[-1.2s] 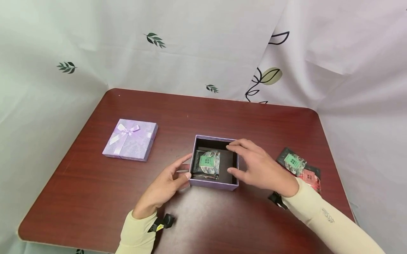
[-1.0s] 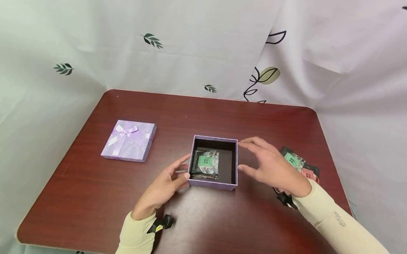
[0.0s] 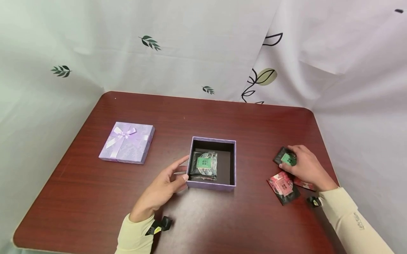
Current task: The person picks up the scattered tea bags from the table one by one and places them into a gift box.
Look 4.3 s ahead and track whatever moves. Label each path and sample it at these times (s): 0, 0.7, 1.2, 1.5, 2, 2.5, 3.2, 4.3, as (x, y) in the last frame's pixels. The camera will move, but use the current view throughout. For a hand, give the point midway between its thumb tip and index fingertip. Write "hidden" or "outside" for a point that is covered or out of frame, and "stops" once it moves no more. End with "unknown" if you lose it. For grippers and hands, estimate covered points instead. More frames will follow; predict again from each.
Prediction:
green-label tea bag: (287, 159) (287, 159) (285, 157) (281, 153) (266, 148) (234, 148) (204, 160) (202, 162)
right hand: (284, 157) (284, 158) (281, 155) (278, 152) (260, 146) (226, 148) (198, 160) (194, 164)

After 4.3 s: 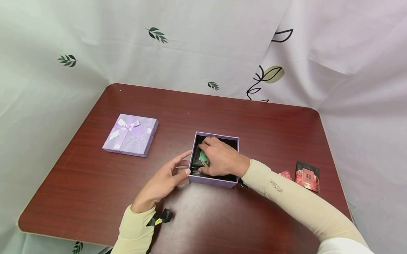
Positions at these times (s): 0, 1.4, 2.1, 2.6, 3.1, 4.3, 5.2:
red-label tea bag: (286, 175) (286, 175) (284, 179) (284, 179) (284, 178) (266, 151) (216, 147)
right hand: (196, 160) (273, 155) (283, 178) (282, 182) (281, 182) (261, 154) (211, 149)

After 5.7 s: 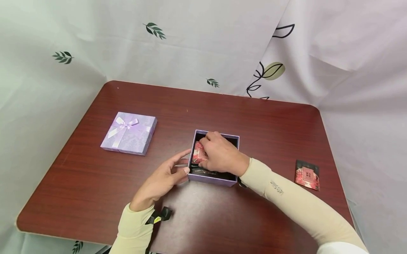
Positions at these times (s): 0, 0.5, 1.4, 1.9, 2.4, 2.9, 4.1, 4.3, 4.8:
red-label tea bag: (308, 174) (308, 174) (308, 174) (307, 173) (307, 172) (309, 174) (305, 170) (302, 163) (283, 146)
right hand: (198, 156) (197, 158) (244, 155) (271, 161) (300, 170) (309, 176) (305, 172) (301, 165) (285, 148)

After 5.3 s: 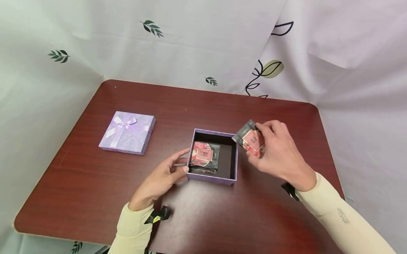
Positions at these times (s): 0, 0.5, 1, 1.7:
red-label tea bag: (251, 138) (216, 146) (207, 154) (203, 156)
right hand: (253, 140) (216, 147) (206, 155) (201, 158)

